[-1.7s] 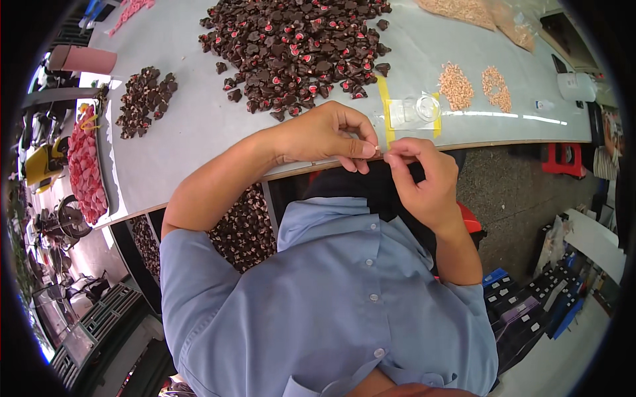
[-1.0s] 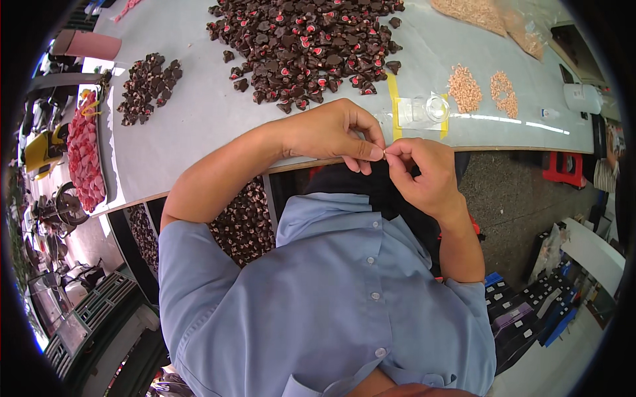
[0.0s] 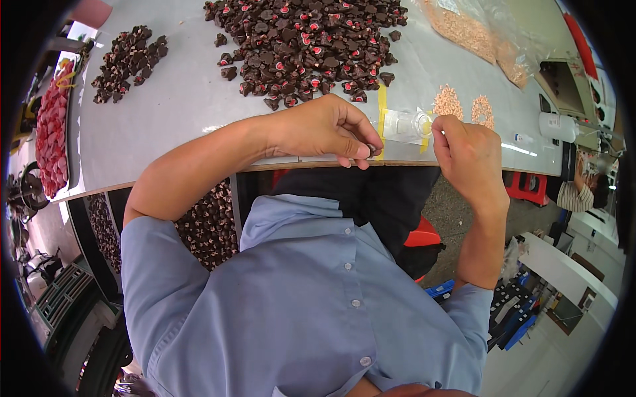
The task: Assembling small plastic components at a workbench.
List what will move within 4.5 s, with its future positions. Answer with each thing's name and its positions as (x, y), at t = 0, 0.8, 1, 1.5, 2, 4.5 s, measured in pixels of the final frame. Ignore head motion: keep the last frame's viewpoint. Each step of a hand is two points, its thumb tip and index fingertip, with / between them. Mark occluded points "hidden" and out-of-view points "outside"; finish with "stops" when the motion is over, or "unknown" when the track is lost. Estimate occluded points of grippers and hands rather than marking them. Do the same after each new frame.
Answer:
dark brown plastic piece: (373, 151) (375, 140) (377, 141) (372, 139) (362, 139) (363, 166)
tiny beige plastic part: (430, 121) (398, 145) (386, 145) (377, 139) hidden hidden
left hand: (369, 155)/(376, 150) (371, 142)/(381, 135) (371, 142)/(379, 136) (370, 139)/(377, 134) (361, 138)/(365, 132) (368, 167)/(364, 163)
right hand: (439, 130)/(444, 131) (409, 146)/(411, 146) (398, 146)/(399, 145) (385, 146)/(388, 148) (496, 138)/(495, 135) (378, 164)/(381, 161)

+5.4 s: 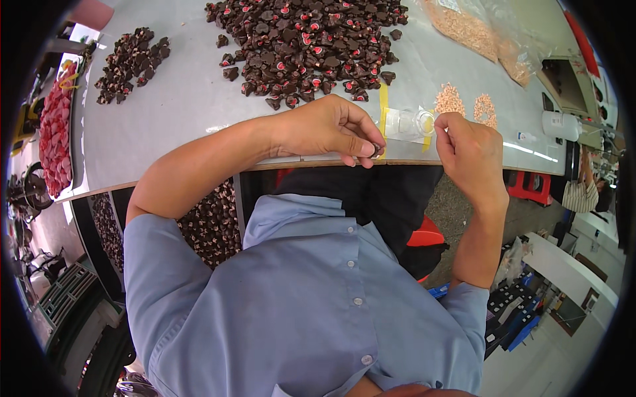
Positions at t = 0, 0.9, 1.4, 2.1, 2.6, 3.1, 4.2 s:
dark brown plastic piece: (377, 151) (378, 145) (374, 149) (363, 149) (188, 34) hidden hidden
tiny beige plastic part: (433, 122) (387, 141) (378, 145) hidden hidden hidden hidden
left hand: (375, 149)/(379, 147) (373, 142)/(379, 139) (370, 147)/(376, 144) (363, 149)/(369, 145) (193, 35)/(182, 10) (154, 45)/(154, 36) (190, 35)/(190, 24)
right hand: (442, 127)/(445, 128) (396, 143)/(399, 142) (391, 145)/(401, 141) (480, 146)/(482, 148) (491, 153)/(494, 153) (487, 152)/(490, 151) (449, 133)/(452, 130)

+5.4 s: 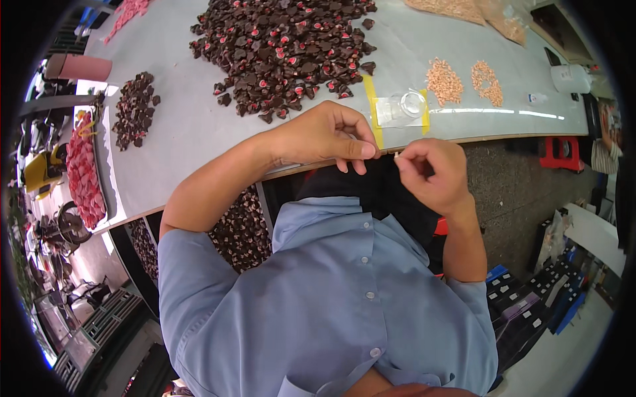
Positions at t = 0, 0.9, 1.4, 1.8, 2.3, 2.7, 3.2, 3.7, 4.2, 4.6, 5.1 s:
dark brown plastic piece: (376, 155) (371, 152) (372, 152) (379, 150) (376, 140) (380, 138) (383, 131) (378, 132) (375, 136) (365, 139) (366, 140)
tiny beige plastic part: (396, 155) (375, 140) (377, 140) (383, 142) (428, 107) (424, 104) (389, 130) (381, 133) hidden hidden hidden
left hand: (372, 151)/(372, 150) (375, 136)/(371, 140) (376, 139)/(373, 144) (380, 140)/(377, 144) (376, 149)/(381, 140) (377, 144)/(385, 135) (376, 131)/(385, 125) (374, 130)/(381, 126) (372, 136)/(376, 129) (362, 137)/(367, 132) (366, 139)/(369, 133)
right hand: (401, 158)/(408, 158) (383, 139)/(384, 139) (384, 144)/(386, 141) (392, 142)/(393, 140) (440, 109)/(439, 107) (435, 107)/(435, 104) (401, 131)/(402, 129) (390, 132)/(390, 131) (495, 100)/(491, 96) (492, 104)/(495, 101) (490, 101)/(494, 101)

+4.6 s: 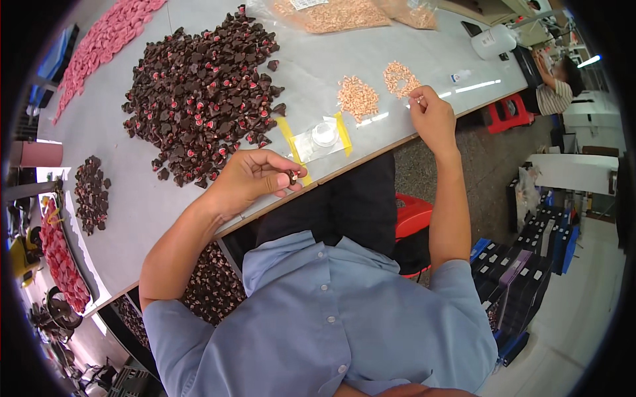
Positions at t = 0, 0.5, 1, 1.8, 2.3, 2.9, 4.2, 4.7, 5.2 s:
dark brown plastic piece: (292, 178) (293, 179) (299, 187) (303, 189) (301, 194) (301, 192) (307, 176) (306, 179) (296, 181)
tiny beige plastic part: hidden (408, 94) (327, 170) (305, 183) (304, 185) (335, 151) (307, 171) (307, 174) hidden
left hand: (289, 177)/(293, 170) (292, 179)/(295, 171) (299, 180)/(304, 178) (302, 188)/(301, 186) (301, 188)/(302, 188) (304, 186)/(305, 186) (299, 175)/(306, 169) (300, 178)/(306, 172) (292, 179)/(299, 176)
right hand: (414, 99)/(416, 95) (412, 97)/(416, 95) (339, 166)/(335, 162) (320, 183)/(316, 175) (315, 183)/(315, 179) (344, 148)/(342, 146) (318, 167)/(318, 166) (314, 167)/(317, 163) (315, 159)/(324, 152)

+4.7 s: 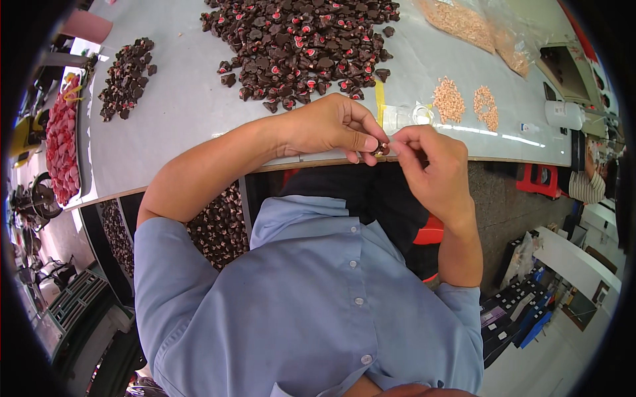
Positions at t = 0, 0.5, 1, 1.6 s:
left hand: (378, 146)/(382, 143) (372, 143)/(374, 143) (323, 50)/(324, 27) (205, 31)/(201, 14)
right hand: (397, 142)/(404, 140) (401, 134)/(414, 133) (498, 131)/(496, 131) (483, 121)/(483, 121)

